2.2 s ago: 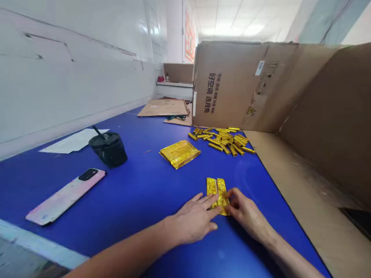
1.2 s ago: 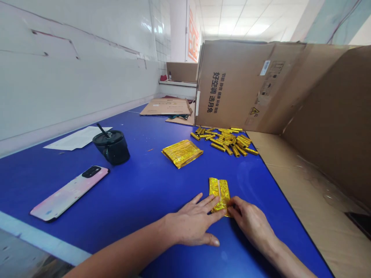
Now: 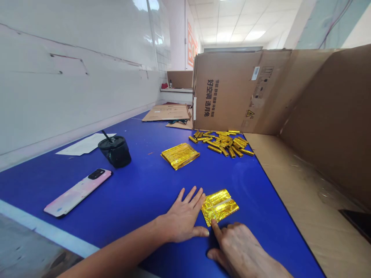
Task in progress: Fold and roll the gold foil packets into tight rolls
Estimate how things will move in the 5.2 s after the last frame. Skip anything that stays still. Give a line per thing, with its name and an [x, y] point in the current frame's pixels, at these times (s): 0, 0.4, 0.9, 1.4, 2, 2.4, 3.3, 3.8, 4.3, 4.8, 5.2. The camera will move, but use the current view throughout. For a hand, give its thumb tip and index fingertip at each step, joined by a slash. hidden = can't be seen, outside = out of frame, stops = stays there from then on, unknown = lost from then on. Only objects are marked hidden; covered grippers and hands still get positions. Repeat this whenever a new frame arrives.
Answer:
gold foil packet: [220, 207] [219, 207] [220, 206] [220, 209] [216, 209] [216, 214] [213, 215] stops
left hand: [210, 236]/[207, 196] [204, 215]/[199, 187] [213, 247]/[208, 206] [206, 214]/[215, 201] [203, 209]/[214, 203] [209, 208]/[214, 205] [212, 212]/[216, 202] [211, 210]/[216, 203] [210, 207]/[216, 202] [213, 213]/[217, 202] [211, 211]/[211, 206]
right hand: [211, 250]/[214, 228] [212, 249]/[214, 228] [215, 250]/[212, 225] [209, 253]/[207, 236] [217, 225]/[218, 230] [225, 210]/[223, 216] [224, 208]/[219, 213] [225, 216]/[226, 224] [220, 226]/[204, 222] [216, 239]/[205, 228] [211, 255]/[204, 225]

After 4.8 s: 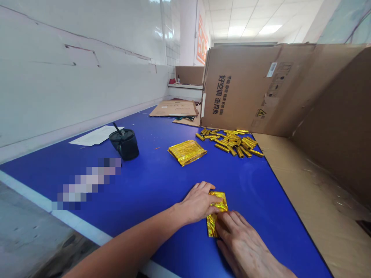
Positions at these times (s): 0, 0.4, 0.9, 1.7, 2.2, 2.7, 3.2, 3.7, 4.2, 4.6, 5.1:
gold foil packet: [217, 213] [218, 213] [219, 212] [217, 214] [218, 214] [217, 214] [219, 215] [213, 208] stops
left hand: [219, 211]/[223, 201] [218, 209]/[218, 205] [217, 223]/[221, 207] [218, 224]/[218, 201] [210, 206]/[214, 203] [207, 207]/[213, 199] [207, 225]/[214, 201] [209, 231]/[212, 191] [203, 233]/[211, 195] [209, 230]/[215, 210] [209, 208]/[207, 212]
right hand: [222, 237]/[211, 225] [217, 253]/[210, 222] [222, 258]/[211, 224] unknown

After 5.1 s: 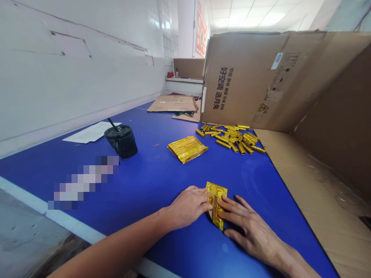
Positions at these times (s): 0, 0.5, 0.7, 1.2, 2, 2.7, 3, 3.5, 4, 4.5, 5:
gold foil packet: [216, 205] [217, 202] [218, 201] [218, 197] [218, 196] [219, 200] [223, 206] [223, 205] [222, 204] [223, 206] [232, 214]
left hand: [212, 207]/[209, 210] [214, 232]/[215, 207] [211, 218]/[216, 209] [213, 205]/[214, 202] [211, 201]/[213, 201] [217, 227]/[219, 211] [227, 256]/[229, 222] [230, 271]/[235, 226] [231, 274]/[236, 228] outside/[238, 228] [243, 268]/[246, 232]
right hand: [227, 233]/[215, 211] [230, 214]/[222, 211] [230, 215]/[225, 212] [229, 206]/[227, 210] [228, 205]/[227, 204] [231, 205]/[222, 195] [235, 204]/[226, 196] [234, 202]/[225, 194] [228, 210]/[229, 183] [234, 198]/[238, 179] [231, 201]/[241, 177]

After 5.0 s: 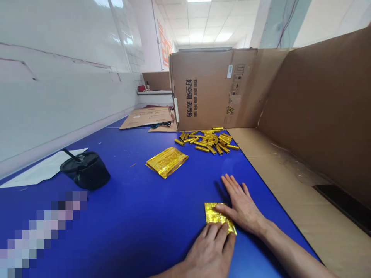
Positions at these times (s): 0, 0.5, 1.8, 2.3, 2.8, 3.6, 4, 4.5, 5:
left hand: [238, 274]/[235, 233] [233, 257]/[234, 236] [235, 264]/[236, 235] outside/[237, 251] outside/[236, 238] [233, 277]/[236, 237] [234, 274]/[238, 252] [244, 269]/[245, 238] outside/[234, 230]

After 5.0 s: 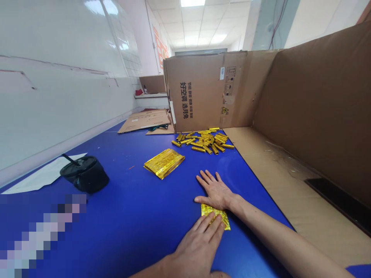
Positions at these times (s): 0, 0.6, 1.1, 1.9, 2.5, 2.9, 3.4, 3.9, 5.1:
gold foil packet: [215, 216] [214, 218] [215, 216] [212, 208] [212, 204] stops
left hand: outside/[227, 224] outside/[226, 225] outside/[227, 225] [214, 222]/[216, 222] [208, 215]/[210, 216] [210, 214]/[210, 219] [208, 213]/[209, 215] [208, 211]/[206, 211] [210, 220]/[210, 218]

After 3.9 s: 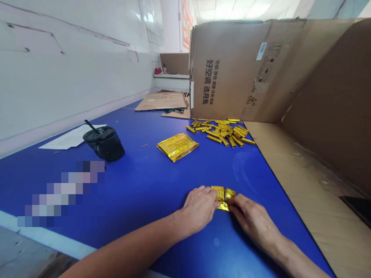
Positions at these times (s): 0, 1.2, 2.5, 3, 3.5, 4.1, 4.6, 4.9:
left hand: [218, 203]/[215, 202] [219, 212]/[219, 211] [222, 206]/[224, 207] [221, 201]/[222, 205] [218, 196]/[220, 198] [218, 197]/[219, 198] [221, 201]/[219, 196] [219, 202]/[218, 202]
right hand: [233, 206]/[229, 208] [235, 212]/[229, 211] [235, 207]/[230, 213] [235, 208]/[226, 204] [233, 198]/[226, 198] [231, 198]/[226, 197] [232, 198]/[230, 203] [230, 197]/[229, 203]

